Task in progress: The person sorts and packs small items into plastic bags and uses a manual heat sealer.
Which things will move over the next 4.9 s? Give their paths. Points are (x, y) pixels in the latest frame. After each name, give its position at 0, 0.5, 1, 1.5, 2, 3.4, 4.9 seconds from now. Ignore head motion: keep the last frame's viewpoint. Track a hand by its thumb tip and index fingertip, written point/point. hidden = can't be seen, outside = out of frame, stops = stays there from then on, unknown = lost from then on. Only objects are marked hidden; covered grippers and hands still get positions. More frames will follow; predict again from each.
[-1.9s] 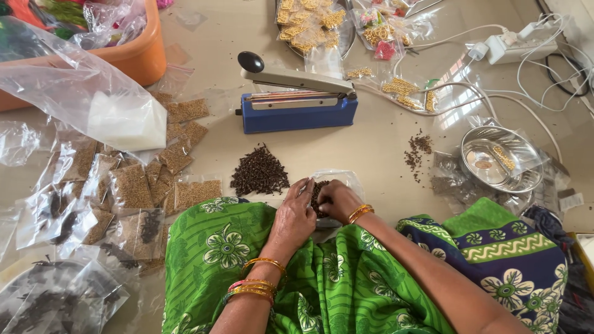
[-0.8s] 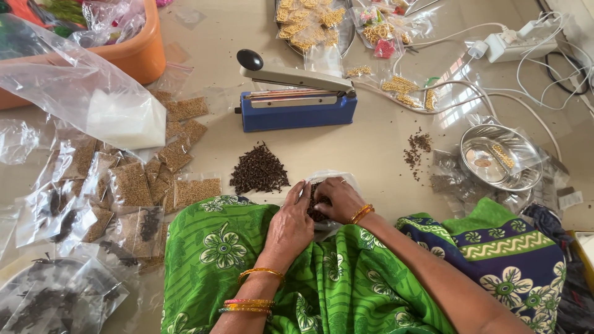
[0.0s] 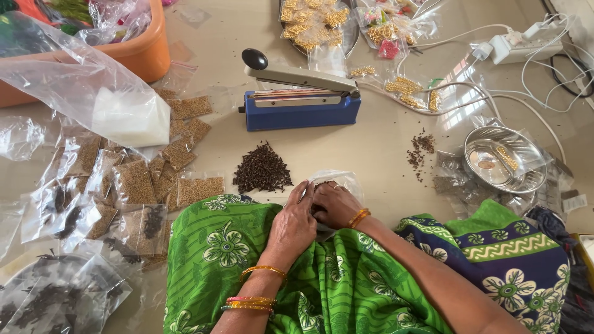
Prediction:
clear plastic bag of cloves: (330, 190) (328, 203) (331, 197) (327, 205) (333, 204) (329, 204) (349, 228)
small handful of cloves: hidden hidden hidden hidden (361, 159) (350, 163) (351, 160)
left hand: (309, 218)/(309, 184) (310, 220)/(311, 184) (312, 219)/(312, 184) (309, 219)/(312, 185) (309, 219)/(310, 184) (310, 220)/(312, 185) (322, 253)/(333, 255)
right hand: (317, 214)/(318, 203) (330, 226)/(328, 196) (320, 219)/(316, 193) (332, 209)/(329, 199) (354, 165)/(358, 157) (322, 204)/(320, 189) (357, 163)/(357, 157)

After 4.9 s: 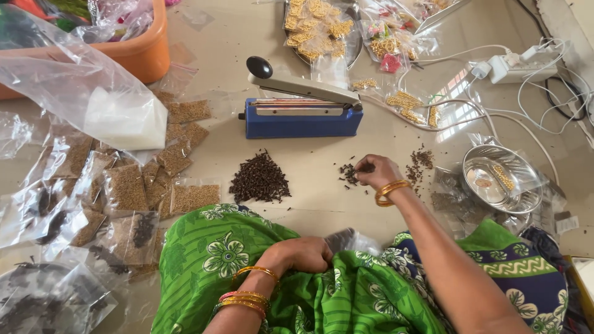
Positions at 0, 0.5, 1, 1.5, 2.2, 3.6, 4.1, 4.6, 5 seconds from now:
clear plastic bag of cloves: (349, 243) (351, 241) (350, 240) (350, 239) (349, 239) (349, 240) (349, 239) (347, 244) (329, 244)
small handful of cloves: (352, 173) (343, 172) (342, 177) (342, 174) (342, 172) (342, 172) (332, 172) (321, 196) (276, 193)
right hand: (357, 177)/(358, 171) (358, 185)/(349, 179) (361, 178)/(352, 175) (361, 182)/(354, 178) (379, 184)/(371, 178) (357, 170)/(376, 153) (334, 169)/(339, 148) (335, 203)/(337, 173) (274, 212)/(282, 170)

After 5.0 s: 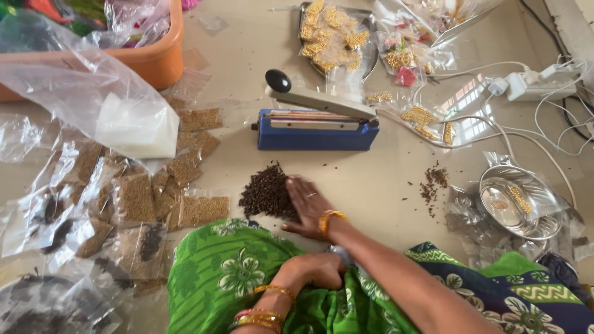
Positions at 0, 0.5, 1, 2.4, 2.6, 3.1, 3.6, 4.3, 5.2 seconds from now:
clear plastic bag of cloves: (342, 256) (350, 251) stops
large pile of dark cloves: (267, 193) (267, 193) (267, 193) (267, 193) (267, 193) (267, 193) (267, 193) (267, 193) (263, 180)
small pile of brown clove scraps: (433, 183) (433, 183) (433, 183) (437, 173) (430, 172) (439, 165) (436, 173) stops
right hand: (285, 221)/(294, 177) (358, 175)/(373, 153) (409, 182)/(412, 181) (407, 173)/(438, 172) (373, 179)/(386, 158) (401, 157)/(417, 141) (361, 160)/(372, 142) (411, 165)/(429, 148) (287, 196)/(269, 174)

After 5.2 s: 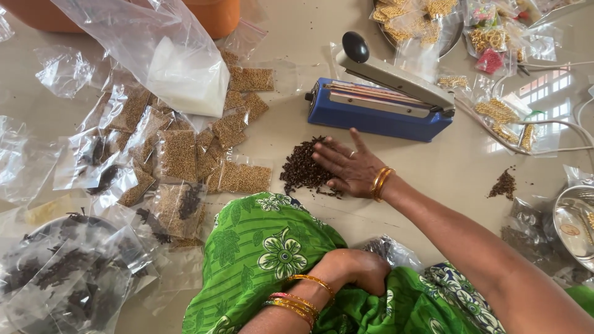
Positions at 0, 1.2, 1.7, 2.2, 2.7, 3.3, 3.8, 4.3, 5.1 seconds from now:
clear plastic bag of cloves: (390, 254) (399, 264) (400, 262) (397, 261) (392, 261) (387, 262) (389, 261) hidden hidden
large pile of dark cloves: (308, 167) (309, 164) (309, 164) (309, 164) (309, 164) (309, 164) (308, 156) stops
right hand: (327, 186)/(312, 160) (438, 181)/(438, 178) (334, 185)/(317, 180) (328, 190)/(311, 188) (306, 203)/(295, 194) (321, 209)/(314, 201) (299, 202)/(285, 176) (300, 212)/(288, 193) (324, 188)/(316, 185)

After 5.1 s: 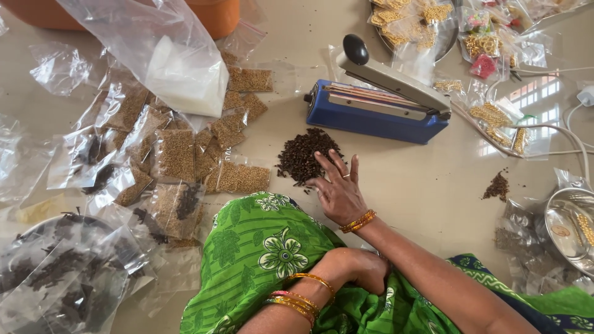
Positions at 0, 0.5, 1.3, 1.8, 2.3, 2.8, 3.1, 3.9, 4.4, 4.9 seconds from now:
clear plastic bag of cloves: hidden hidden hidden hidden (404, 266) (389, 263) (397, 261) (405, 240) (369, 215) (374, 207)
right hand: (321, 191)/(313, 188) (306, 195)/(297, 193) (305, 192)/(296, 186) (296, 212)/(286, 201) (363, 234)/(359, 228) (317, 181)/(336, 146) (347, 197)/(361, 161) (424, 188)/(441, 170) (393, 219)/(397, 220) (409, 211)/(410, 211)

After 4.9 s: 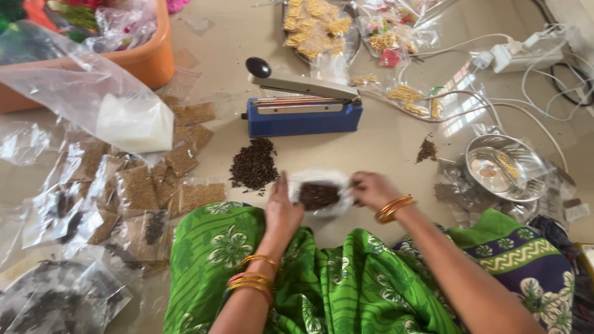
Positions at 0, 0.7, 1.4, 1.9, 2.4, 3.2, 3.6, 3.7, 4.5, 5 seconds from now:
clear plastic bag of cloves: (320, 194) (331, 197) (338, 197) (331, 200) (329, 202) (318, 183) (315, 193) (314, 193) (320, 198) (321, 205)
left hand: (300, 206)/(286, 168) (306, 195)/(303, 193) (321, 184)/(314, 187) (305, 175)/(302, 183) (312, 177)/(312, 188) (297, 199)/(297, 195) (288, 193)/(287, 201) (292, 193)/(286, 201) (303, 209)/(293, 200) (315, 213)/(305, 194)
right hand: (353, 191)/(355, 191) (347, 181)/(348, 186) (355, 170)/(355, 172) (357, 172)/(355, 171) (341, 180)/(341, 179) (343, 187)/(342, 189) (351, 188)/(341, 191) (347, 182)/(343, 188) (319, 218)/(323, 193) (326, 204)/(324, 191)

